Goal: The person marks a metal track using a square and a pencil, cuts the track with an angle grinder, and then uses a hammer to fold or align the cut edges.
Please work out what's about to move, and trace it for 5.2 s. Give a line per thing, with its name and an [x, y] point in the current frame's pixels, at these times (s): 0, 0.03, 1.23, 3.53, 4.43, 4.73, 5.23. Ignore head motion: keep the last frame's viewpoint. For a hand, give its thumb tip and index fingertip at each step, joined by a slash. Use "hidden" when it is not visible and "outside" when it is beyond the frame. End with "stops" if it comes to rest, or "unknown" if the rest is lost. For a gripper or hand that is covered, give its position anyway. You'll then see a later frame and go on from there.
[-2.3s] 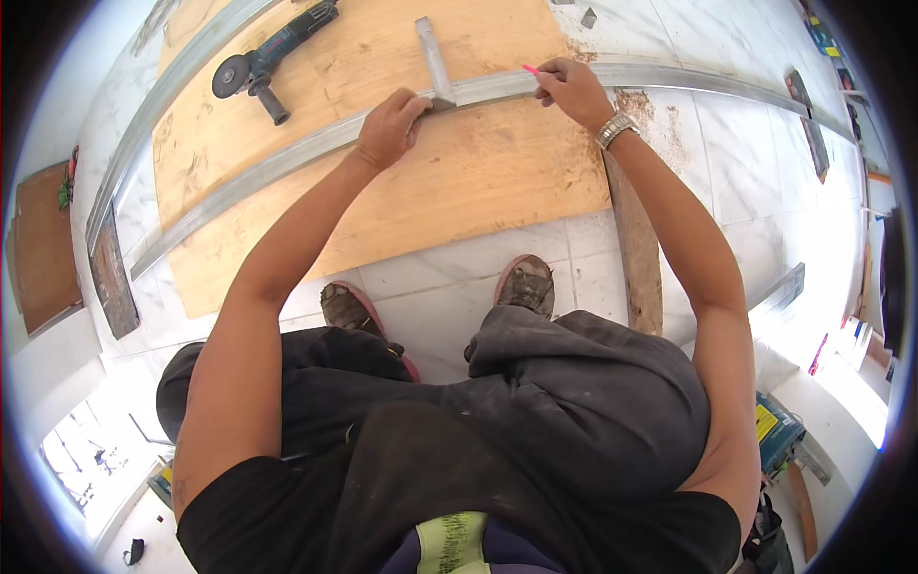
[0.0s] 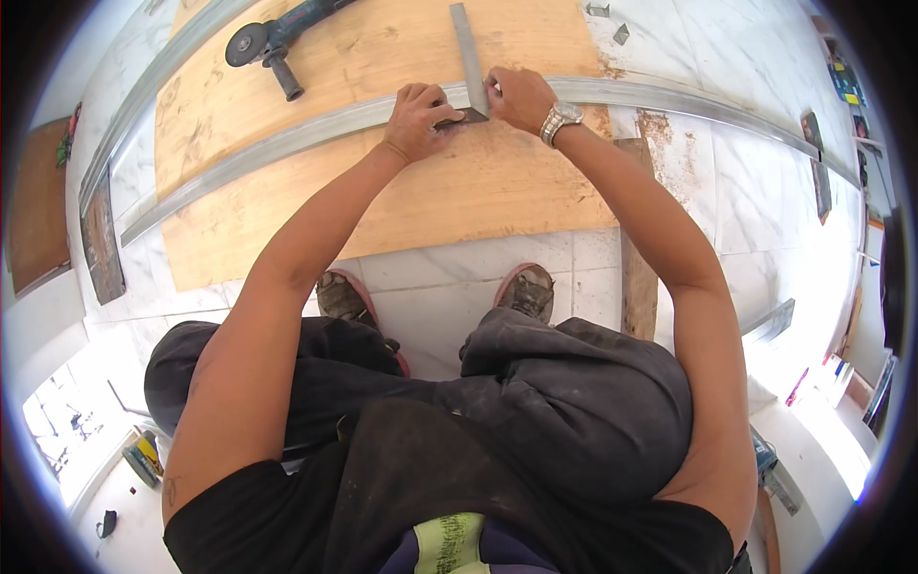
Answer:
metal try square: [473, 80] [474, 80] [474, 53] [403, 71] [366, 76] [374, 67] [369, 79]
pink pencil: [495, 86] [493, 90] outside hidden hidden hidden [550, 72]
long metal track: [552, 90] [552, 90] [552, 90] [552, 90] [481, 91] [489, 97] [496, 98]
left hand: [463, 124]/[460, 116] [462, 125]/[460, 116] [461, 88]/[472, 60] [392, 117]/[407, 94] [356, 129]/[349, 100] [356, 133]/[353, 100] [364, 133]/[363, 103]
right hand: [490, 89]/[494, 88] [490, 89]/[495, 88] outside unknown

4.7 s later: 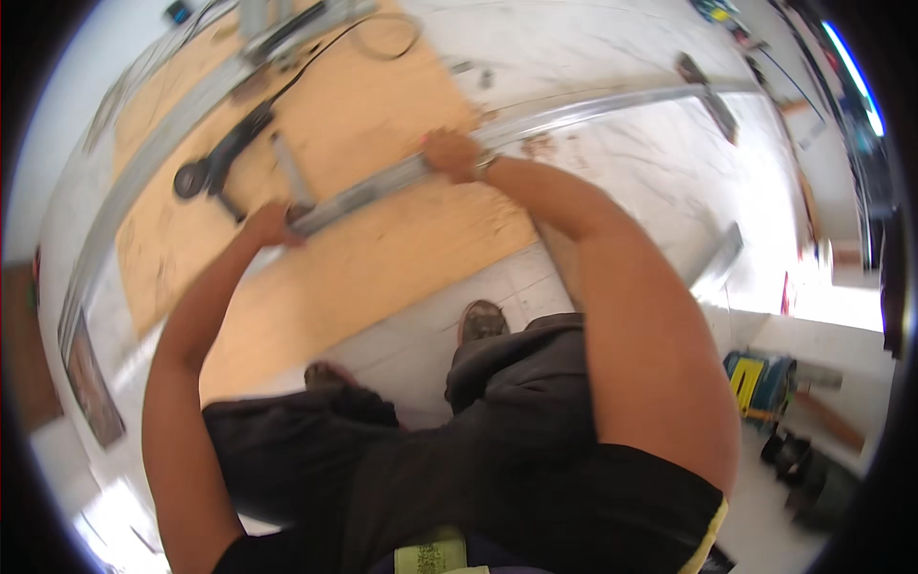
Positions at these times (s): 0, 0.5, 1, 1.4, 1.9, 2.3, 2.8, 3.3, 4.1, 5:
metal try square: [297, 181] [295, 193] [346, 184] [379, 171] [376, 165] [376, 166] [377, 166] [343, 135] [393, 198] [396, 201]
pink pencil: hidden [437, 137] [428, 150] [421, 161] [403, 174] [402, 180] [397, 181] [469, 146] [409, 167] [397, 175]
long metal track: [394, 178] [399, 177] [453, 151] [453, 151] [453, 151] [453, 151] [453, 151] [438, 162] [424, 167] [424, 167]
left hand: [298, 242]/[287, 214] [305, 240]/[296, 214] [350, 222]/[347, 202] [369, 216]/[375, 197] [373, 209]/[375, 192] [372, 209]/[376, 192] [373, 208]/[375, 192] [339, 144]/[333, 138] [359, 168]/[359, 167] [365, 171]/[363, 169]
right hand: [450, 163]/[434, 147] [446, 154]/[438, 142] [456, 121]/[434, 113] [423, 162]/[420, 155] [406, 175]/[406, 168] [402, 180]/[403, 174] [401, 179]/[402, 176] [465, 132]/[467, 143] [415, 168]/[414, 162] [401, 177]/[403, 174]

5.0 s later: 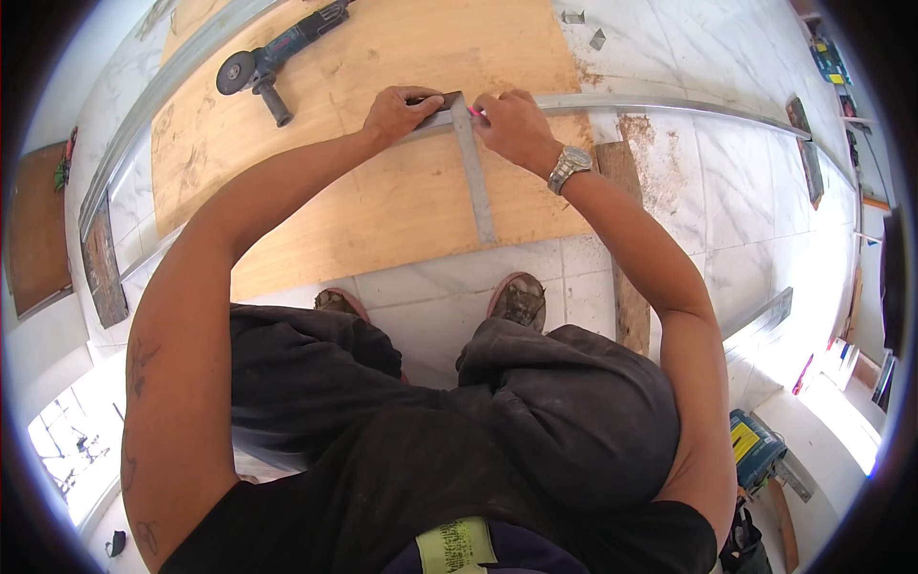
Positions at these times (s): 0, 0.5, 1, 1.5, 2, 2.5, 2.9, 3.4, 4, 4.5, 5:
metal try square: [466, 138] [446, 90] [259, 88] [378, 71] [386, 71] [379, 68] [363, 65] [351, 60] stops
pink pencil: [475, 110] [545, 98] [518, 143] [482, 164] [489, 176] [486, 154] [451, 122] [395, 90] [294, 54] stops
angle grinder: [283, 47] [283, 47] [283, 47] [283, 47] [283, 47] [283, 47] [283, 47] [286, 47] [282, 40] outside outside
left hand: [440, 96]/[438, 94] [398, 75]/[403, 86] [266, 119]/[277, 131] [351, 92]/[348, 96] [353, 115]/[360, 94] [354, 105]/[354, 92] [345, 100]/[347, 87] [290, 87]/[267, 85] [281, 60]/[282, 69] outside outside
right hand: [479, 114]/[482, 111] [547, 102]/[546, 104] [522, 144]/[513, 131] [489, 175]/[480, 163] [494, 179]/[483, 162] [479, 160]/[466, 145] [450, 128]/[450, 123] [389, 90]/[399, 87] [455, 98]/[453, 94] outside [561, 28]/[602, 8]

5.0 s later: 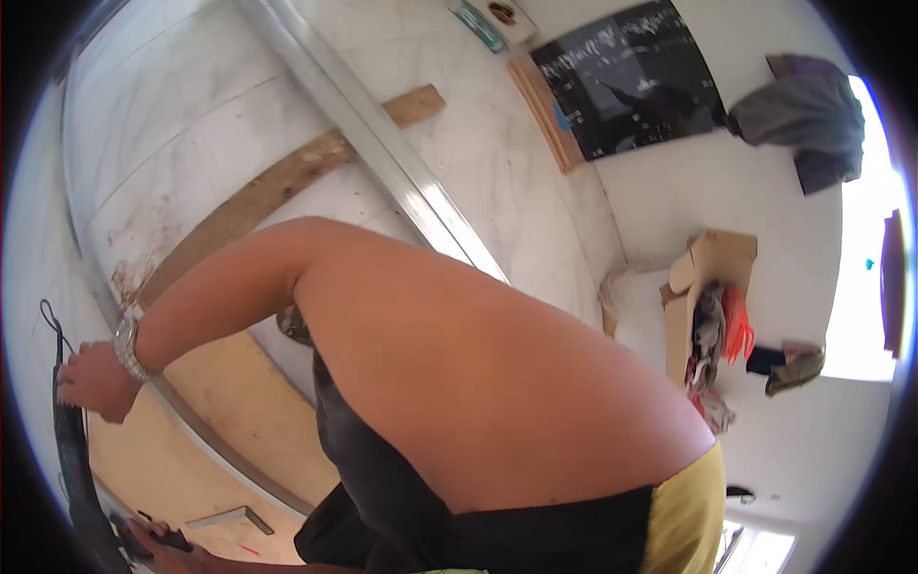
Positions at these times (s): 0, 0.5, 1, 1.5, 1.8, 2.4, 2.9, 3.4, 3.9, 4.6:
angle grinder: [79, 481] [93, 385] hidden hidden [82, 231] [77, 338] outside [216, 511] [184, 489] [191, 490]
small metal offcut: [91, 372] [91, 372] [91, 372] [91, 372] [91, 372] [91, 372] [91, 372] [103, 373] [114, 374] [233, 377]
small metal offcut: [92, 349] [92, 349] [92, 349] [92, 349] [92, 349] [92, 349] [92, 349] hidden hidden [222, 367]
left hand: [128, 516]/[133, 514] [150, 427]/[137, 426] unknown
right hand: [109, 410]/[77, 391] [126, 343]/[85, 325] [115, 399]/[58, 371] [29, 244]/[42, 247] [110, 300]/[120, 278] [90, 347]/[103, 345] unknown

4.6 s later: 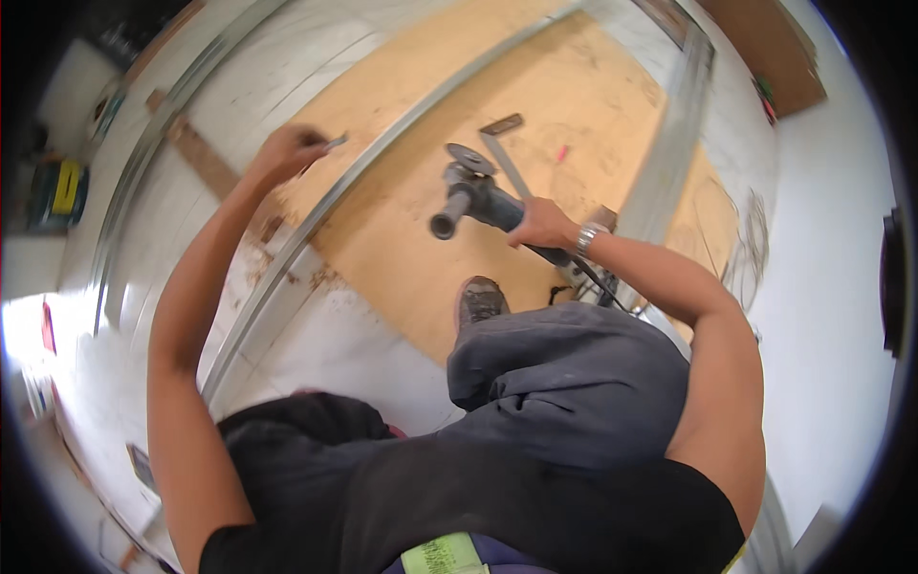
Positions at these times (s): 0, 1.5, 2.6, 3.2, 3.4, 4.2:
angle grinder: [495, 205] [473, 221] [443, 155] [428, 171] [405, 187] [398, 195]
long metal track: [351, 175] [351, 175] [337, 208] [337, 200] [330, 208] [330, 208]
small metal offcut: [336, 142] [371, 104] stops
small metal offcut: [318, 145] [402, 108] stops
left hand: [325, 148]/[322, 143] [336, 130]/[327, 113] [263, 309]/[261, 296] [287, 279]/[279, 260] [380, 176]/[403, 194] [384, 176]/[393, 167]
right hand: [512, 240]/[525, 222] [482, 253]/[489, 243] [457, 183]/[462, 177] [434, 203]/[428, 196] [409, 203]/[399, 210] [398, 224]/[396, 199]

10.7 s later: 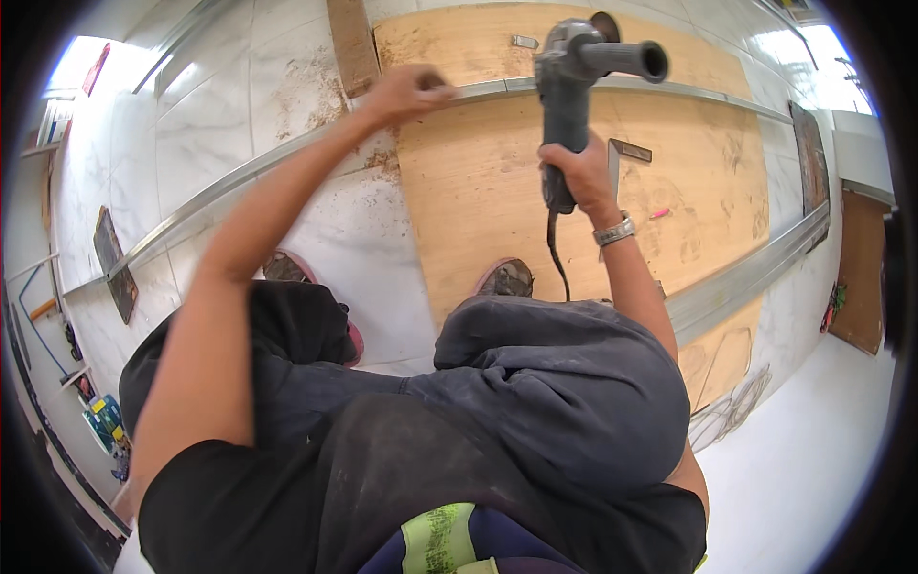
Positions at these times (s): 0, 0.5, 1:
angle grinder: [567, 112] [600, 130] [595, 135]
long metal track: [466, 92] [431, 103] [410, 114]
left hand: [454, 97]/[444, 89] [329, 142]/[340, 130] [335, 136]/[344, 120]
right hand: [542, 147]/[549, 139] [578, 152]/[575, 150] [572, 161]/[570, 166]

